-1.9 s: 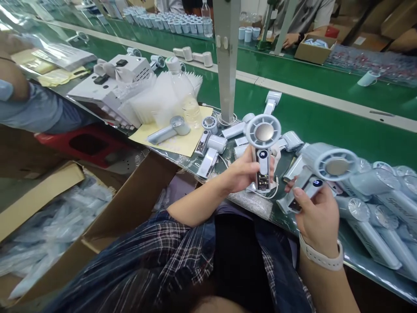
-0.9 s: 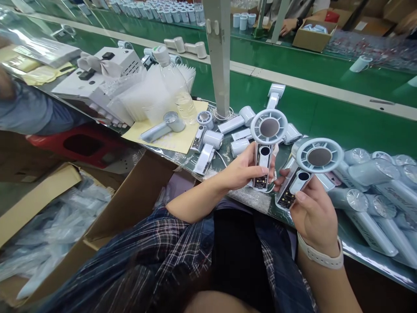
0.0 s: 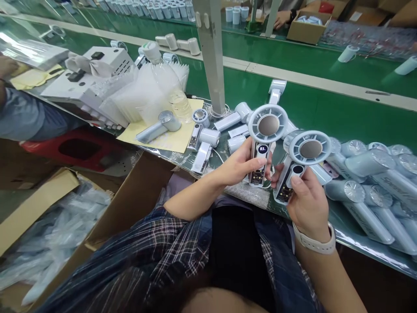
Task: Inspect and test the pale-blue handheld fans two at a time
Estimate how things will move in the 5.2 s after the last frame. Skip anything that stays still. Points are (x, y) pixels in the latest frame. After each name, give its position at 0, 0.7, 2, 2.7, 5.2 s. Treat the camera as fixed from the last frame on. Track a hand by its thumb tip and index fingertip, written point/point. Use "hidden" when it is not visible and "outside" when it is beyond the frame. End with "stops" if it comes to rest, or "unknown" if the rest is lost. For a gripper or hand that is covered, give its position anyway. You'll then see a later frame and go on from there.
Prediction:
pale-blue handheld fan: (264, 142) (262, 146) (266, 147) (278, 155) hidden
pale-blue handheld fan: (300, 163) (300, 162) (313, 161) (320, 162) hidden
left hand: (271, 160)/(265, 150) (272, 157)/(258, 146) (275, 156)/(277, 158) (274, 167)/(263, 156) unknown
right hand: (289, 172)/(284, 166) (304, 168)/(288, 166) (327, 161)/(296, 166) (321, 162)/(312, 154) unknown

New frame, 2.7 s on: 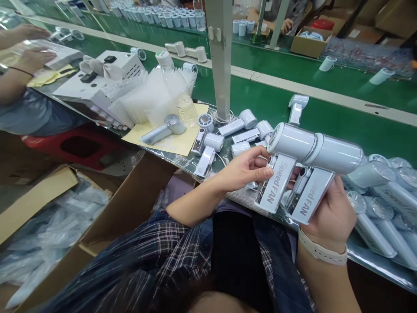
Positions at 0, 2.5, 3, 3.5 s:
pale-blue handheld fan: (283, 163) hidden (239, 144) (208, 164)
pale-blue handheld fan: (297, 108) (297, 108) (297, 108) (321, 114)

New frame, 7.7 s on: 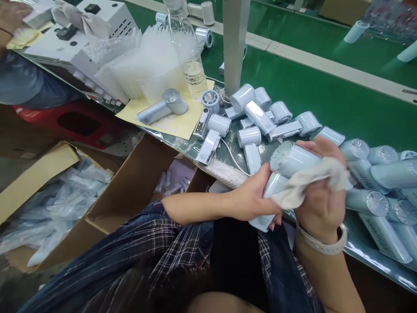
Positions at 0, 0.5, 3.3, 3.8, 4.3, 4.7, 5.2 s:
pale-blue handheld fan: (283, 177) (280, 180) (300, 159) hidden hidden hidden hidden
pale-blue handheld fan: (252, 108) (252, 108) (252, 108) (250, 102) (260, 50) (289, 158) (242, 121)
pale-blue handheld fan: hidden hidden (328, 180) (328, 180) (328, 180) (353, 177) (269, 114)
white wiping cloth: (311, 180) (321, 174) hidden (287, 146) stops
white charging cable: (232, 157) (232, 157) (232, 157) (232, 157) (232, 157) (232, 157) (264, 189)
left hand: (305, 218)/(284, 182) (286, 222)/(276, 182) (297, 171)/(293, 147) (254, 98)/(238, 90) (258, 65)/(232, 39) (289, 146)/(297, 158) (222, 115)/(252, 134)
right hand: (311, 172)/(310, 143) (317, 155)/(301, 143) (294, 178)/(288, 160) unknown

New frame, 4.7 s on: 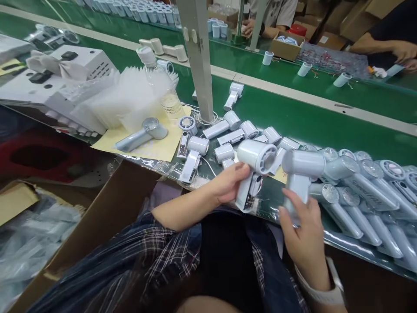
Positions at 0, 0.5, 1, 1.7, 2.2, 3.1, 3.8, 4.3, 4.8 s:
pale-blue handheld fan: (251, 170) (205, 147) (202, 145) (202, 155) (196, 147) (225, 166) (226, 191) (222, 175) (220, 173)
pale-blue handheld fan: (301, 177) (230, 140) (229, 133) (231, 143) (222, 140) (239, 187) (244, 199) (245, 186) (240, 177)
white wiping cloth: (258, 158) (258, 158) (258, 158) (258, 158) (258, 158) (261, 159) (245, 170) (255, 154) (263, 142)
white charging cable: (210, 167) (243, 198) (230, 201) (236, 205) (208, 169) stops
left hand: (247, 162)/(260, 168) (194, 146)/(224, 154) (185, 143)/(225, 152) (185, 159)/(225, 165) (182, 142)/(218, 155) (215, 160)/(238, 184) (233, 175)/(243, 196) (213, 165)/(237, 193) (207, 164)/(231, 188)
right hand: (283, 205)/(279, 190) (252, 179)/(253, 182) (229, 182)/(232, 196) (244, 184)/(243, 197) (266, 172)/(267, 164) (273, 146)/(260, 144) (236, 181)/(226, 163) unknown

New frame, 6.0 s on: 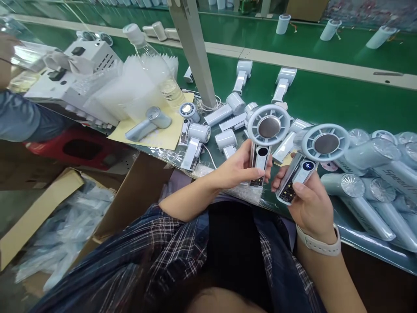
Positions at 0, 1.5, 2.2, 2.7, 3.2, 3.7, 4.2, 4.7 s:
pale-blue handheld fan: (265, 143) (256, 146) (258, 150) (262, 151) (257, 150) (261, 151) (271, 157) (253, 199)
pale-blue handheld fan: (313, 159) (296, 160) (292, 157) (311, 165) (310, 178) (322, 174) (314, 170) (312, 225)
left hand: (270, 176)/(263, 153) (262, 160)/(253, 151) (249, 152)/(248, 149) (253, 172)/(256, 155) (248, 163)/(262, 157) (253, 166)/(260, 150) (260, 177)/(254, 158) (260, 194)/(273, 187)
right hand: (291, 178)/(291, 165) (288, 168)/(278, 161) (301, 161)/(277, 158) (312, 178)/(290, 165) (323, 186)/(298, 174) (335, 183)/(313, 169) (316, 171)/(310, 159) (284, 212)/(301, 194)

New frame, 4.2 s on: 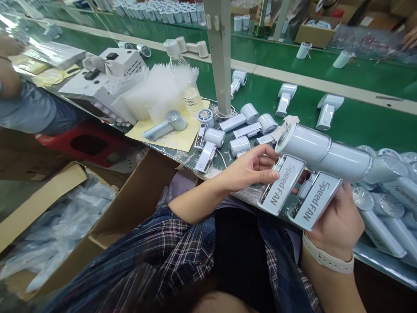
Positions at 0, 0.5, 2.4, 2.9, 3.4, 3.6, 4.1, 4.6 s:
pale-blue handheld fan: (293, 163) (275, 200) (384, 184) hidden hidden hidden hidden hidden
pale-blue handheld fan: (331, 178) (336, 226) hidden hidden (362, 173) (299, 158) (304, 164) (297, 165)
left hand: (286, 179)/(272, 163) (284, 195)/(294, 191) (357, 214)/(354, 181) (220, 157)/(223, 149) (176, 145)/(178, 148) (184, 143)/(184, 145) (281, 210)/(268, 201) (201, 127)/(189, 126)
right hand: (333, 179)/(327, 167) (307, 215)/(324, 197) unknown

